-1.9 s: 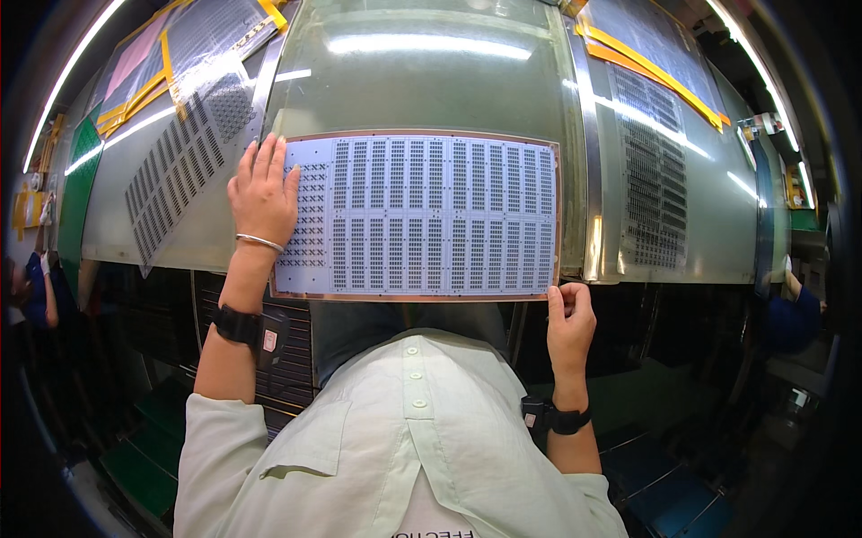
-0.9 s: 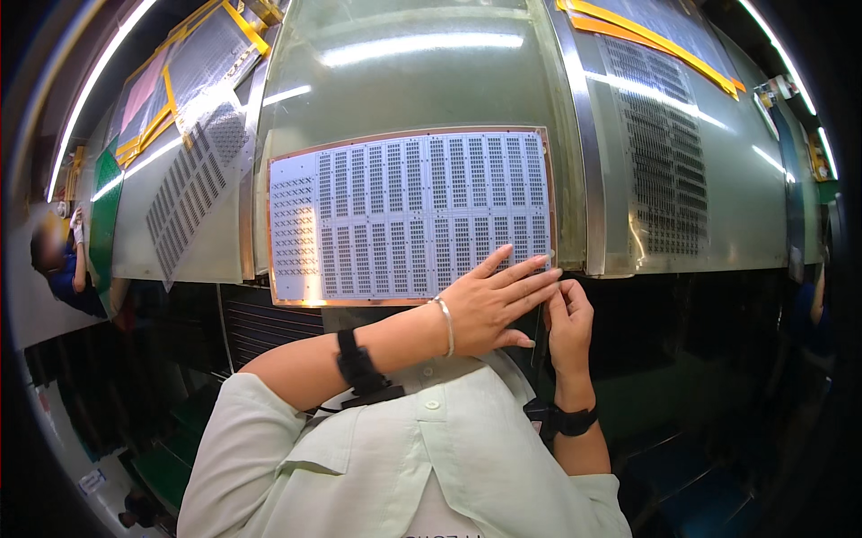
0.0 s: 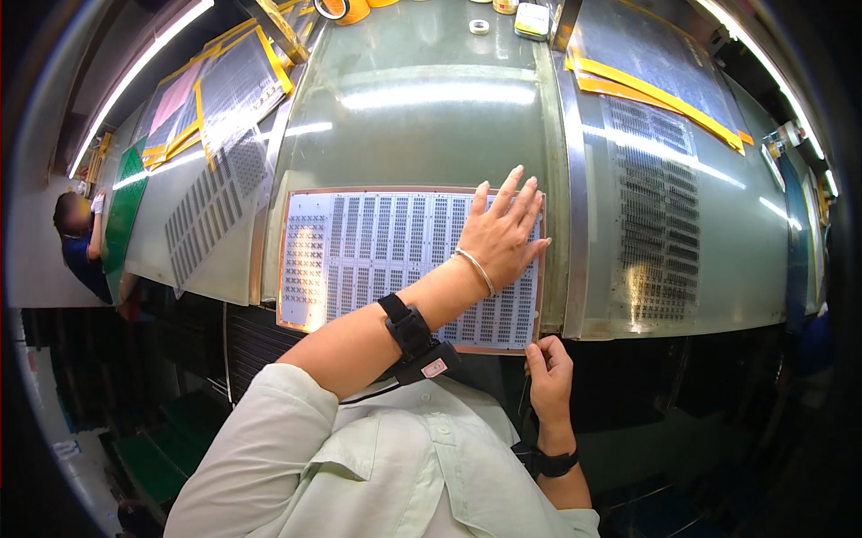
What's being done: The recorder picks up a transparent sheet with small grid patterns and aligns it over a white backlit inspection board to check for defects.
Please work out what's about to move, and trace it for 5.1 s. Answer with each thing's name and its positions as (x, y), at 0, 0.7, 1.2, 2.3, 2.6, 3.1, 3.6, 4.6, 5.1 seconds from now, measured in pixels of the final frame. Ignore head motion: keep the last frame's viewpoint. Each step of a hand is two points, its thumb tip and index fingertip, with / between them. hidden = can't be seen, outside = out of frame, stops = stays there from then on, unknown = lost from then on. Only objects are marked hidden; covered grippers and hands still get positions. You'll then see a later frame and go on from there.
copper-edged white panel: (411, 269) (422, 262) (414, 261) (417, 260) (408, 261) (417, 255) (412, 251) (412, 245) (402, 251)
transparent grid-patterned film: (412, 268) (417, 263) (416, 260) (415, 261) (408, 261) (415, 256) (408, 253) (410, 246) (403, 251)
left hand: (548, 242)/(542, 197) (490, 317)/(507, 263) (325, 217)/(308, 187) (290, 308)/(301, 317) (273, 300)/(282, 310) (309, 304)/(320, 310) (328, 297)/(339, 302) (341, 306)/(349, 314) (347, 313)/(355, 318)
right hand: (534, 344)/(534, 356) (547, 338)/(545, 349) (553, 336)/(548, 343) (560, 336)/(553, 344) (565, 342)/(553, 352) (556, 341)/(566, 319) (480, 336)/(477, 311) (349, 235)/(340, 215) (349, 174)/(357, 166)

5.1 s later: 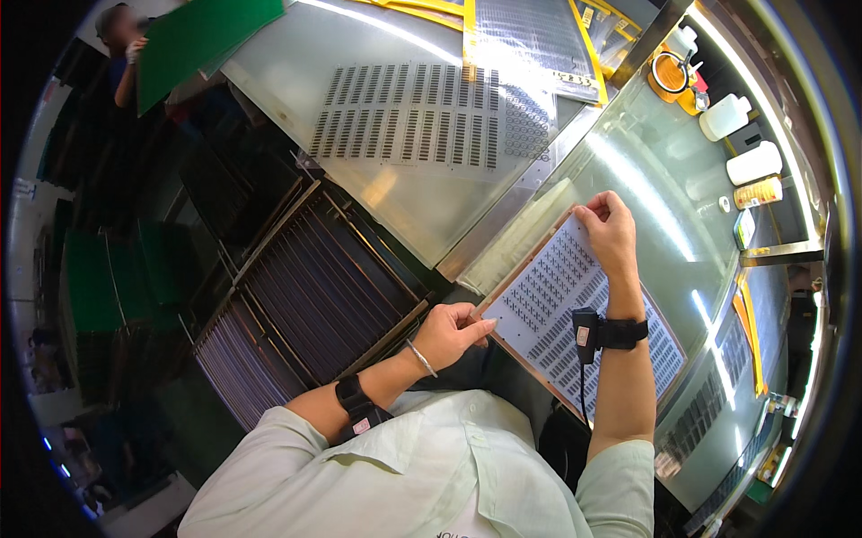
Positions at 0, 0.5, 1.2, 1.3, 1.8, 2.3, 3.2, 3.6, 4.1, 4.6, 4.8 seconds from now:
left hand: (496, 324)/(491, 329) (490, 323)/(491, 328) (550, 298)/(534, 280) (537, 310)/(520, 314) (478, 314)/(460, 316) (482, 317)/(463, 320) (488, 322)/(478, 336) (488, 323)/(480, 336) (488, 305)/(492, 326) (489, 292)/(498, 317) (491, 295)/(499, 315)
right hand: (582, 211)/(592, 210) (590, 209)/(598, 212) (623, 201)/(615, 204) (604, 202)/(601, 207) (583, 204)/(587, 205) (584, 204)/(589, 206) (589, 224)/(583, 208) (587, 238)/(576, 207) (507, 358)/(504, 326) (500, 356)/(502, 322) (499, 357)/(503, 325)

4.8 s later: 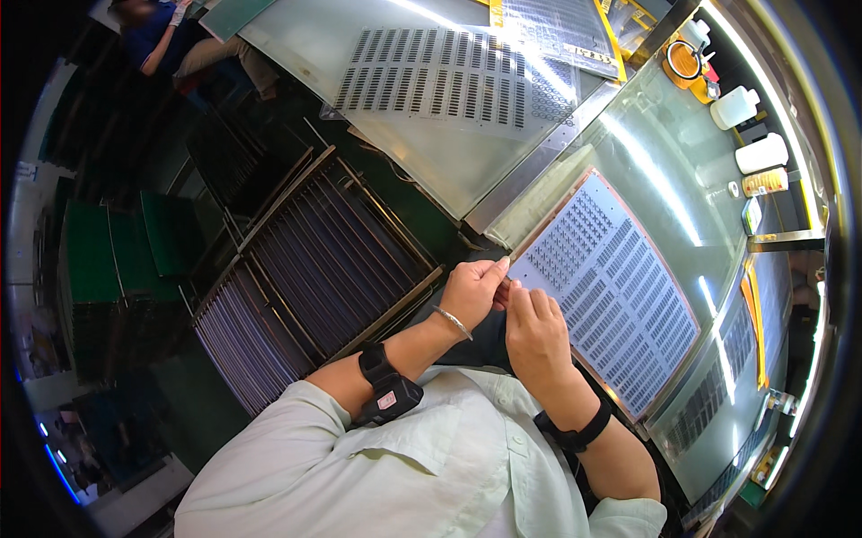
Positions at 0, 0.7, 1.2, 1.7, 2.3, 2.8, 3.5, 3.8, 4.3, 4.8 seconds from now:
copper-edged white panel: (609, 288) (608, 287) (603, 285) (605, 284) (604, 283) (606, 284) (603, 291) (603, 287) (601, 290) (590, 289)
transparent grid-patterned film: (609, 288) (608, 287) (604, 285) (606, 284) (604, 283) (607, 284) (603, 291) (602, 286) (599, 290) (583, 287)
left hand: (508, 259)/(516, 281) (505, 251)/(517, 280) (503, 257)/(518, 279) (506, 260)/(515, 286) (508, 254)/(518, 287) (512, 254)/(520, 285) (509, 280)/(506, 292) (502, 274)/(496, 285) (481, 267)/(476, 279) (470, 254)/(463, 265)
right hand: (517, 322)/(522, 289) (524, 307)/(536, 285) (537, 293)/(541, 285) (532, 299)/(529, 282) (527, 315)/(526, 284) (528, 316)/(525, 290) (575, 362)/(576, 344) (534, 360)/(552, 322) (660, 351)/(678, 335) (528, 361)/(538, 330)

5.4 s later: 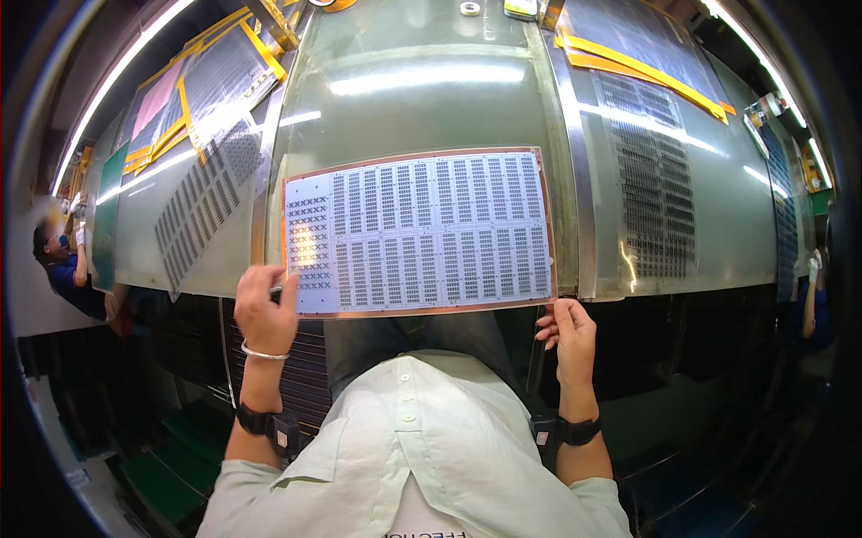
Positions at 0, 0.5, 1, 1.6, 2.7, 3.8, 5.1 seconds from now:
left hand: (304, 275)/(292, 267) (535, 334)/(559, 283) (523, 267)/(547, 225) (529, 189)/(535, 149) (531, 177)/(540, 146) (531, 176)/(537, 142) (550, 207)/(550, 159)
right hand: (563, 300)/(551, 307) (546, 287)/(528, 302) (545, 302)/(540, 311) (550, 301)/(551, 300) (571, 274)/(566, 284) (562, 287)/(567, 301) (562, 288)/(567, 291)

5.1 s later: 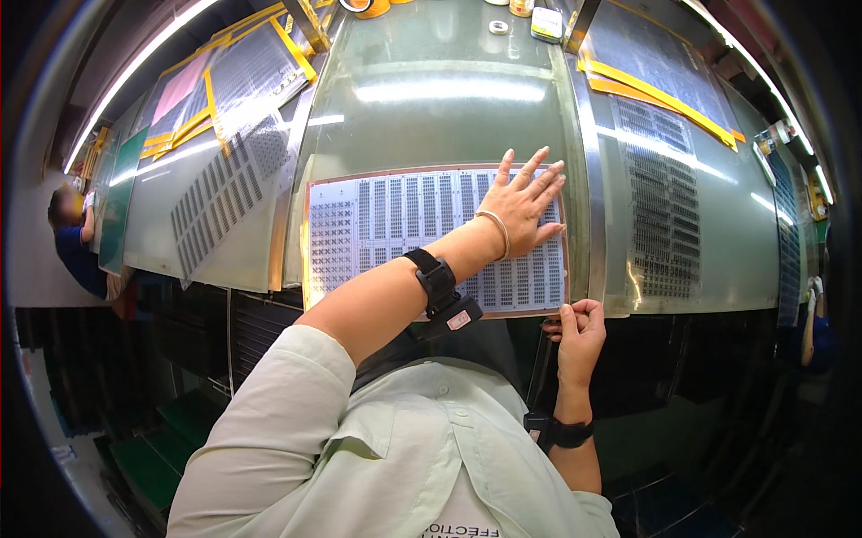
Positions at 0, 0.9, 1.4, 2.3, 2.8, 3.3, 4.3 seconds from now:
left hand: (565, 225)/(568, 178) (562, 220)/(570, 186) (557, 231)/(565, 184) (321, 225)/(303, 194) (354, 284)/(345, 264) (330, 307)/(342, 322) (326, 254)/(330, 253)

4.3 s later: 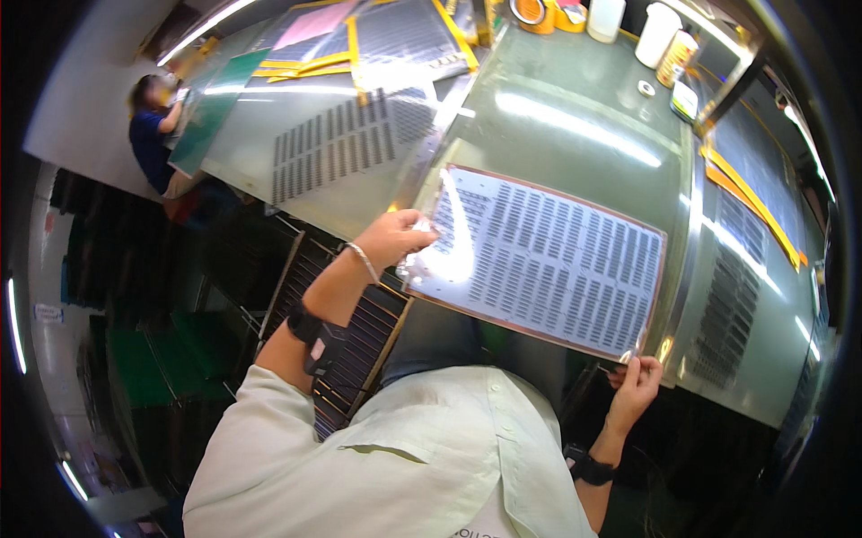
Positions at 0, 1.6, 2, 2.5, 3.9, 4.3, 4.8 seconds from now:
copper-edged white panel: (541, 261) (530, 263) (530, 253) (523, 253) (519, 253) (515, 252) (526, 254)
transparent grid-patterned film: (541, 260) (530, 263) (530, 253) (523, 253) (519, 253) (515, 252) (526, 254)
left hand: (437, 234)/(437, 235) (414, 290)/(416, 299) (425, 285)/(427, 297) (436, 286)/(437, 293) (420, 280)/(441, 295) (423, 282)/(445, 294) (418, 287)/(431, 302)
right hand: (639, 357)/(640, 358) (520, 390)/(516, 346) (713, 395)/(715, 357) (493, 331)/(477, 293) (455, 320)/(441, 295) (454, 323)/(445, 306) (499, 376)/(494, 362)

